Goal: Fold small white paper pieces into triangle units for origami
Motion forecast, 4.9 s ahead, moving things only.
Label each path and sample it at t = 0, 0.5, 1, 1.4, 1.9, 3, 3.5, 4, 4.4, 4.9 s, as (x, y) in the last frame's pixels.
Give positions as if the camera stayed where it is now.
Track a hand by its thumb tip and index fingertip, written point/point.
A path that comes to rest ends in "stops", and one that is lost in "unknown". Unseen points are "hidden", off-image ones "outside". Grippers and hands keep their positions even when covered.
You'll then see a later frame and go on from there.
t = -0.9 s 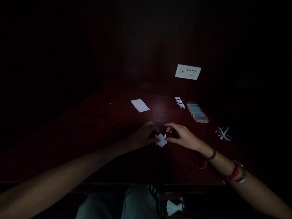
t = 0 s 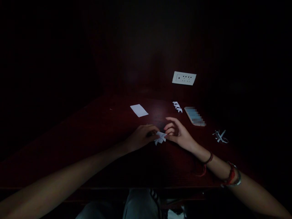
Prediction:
small folded white paper piece: (160, 137) (162, 139) (159, 146) (159, 144) (159, 143) stops
left hand: (160, 137)/(160, 136) (160, 139)/(162, 135) (153, 144)/(161, 145) (149, 151)/(162, 149) (151, 157)/(162, 149) (149, 149)/(163, 151) (147, 148)/(162, 149) (145, 144)/(163, 145) (151, 148)/(162, 146) (150, 151)/(163, 146)
right hand: (166, 137)/(166, 120) (167, 136)/(167, 121) (165, 152)/(157, 143) (164, 150)/(158, 145) (162, 146)/(159, 137) (169, 149)/(162, 150) (171, 144)/(165, 140) (166, 145)/(161, 143) (162, 140)/(158, 137) (164, 140)/(159, 140)

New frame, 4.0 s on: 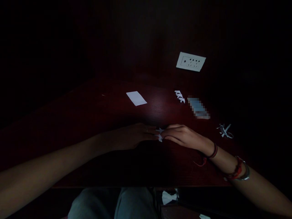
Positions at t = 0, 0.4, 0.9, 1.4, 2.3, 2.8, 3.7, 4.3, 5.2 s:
left hand: (142, 137)/(162, 139) (149, 142)/(162, 140) (148, 145)/(162, 140) (148, 145)/(163, 140) (146, 145)/(163, 141) (143, 139)/(162, 141) (146, 140)/(161, 141) (147, 140)/(163, 140) (144, 141)/(162, 140)
right hand: (167, 139)/(160, 136) (162, 133)/(157, 129) (164, 133)/(158, 133) (163, 131)/(160, 128) (165, 133)/(163, 132) (168, 141)/(157, 138) (164, 130)/(160, 119) (163, 129)/(159, 120) (164, 133)/(158, 128)

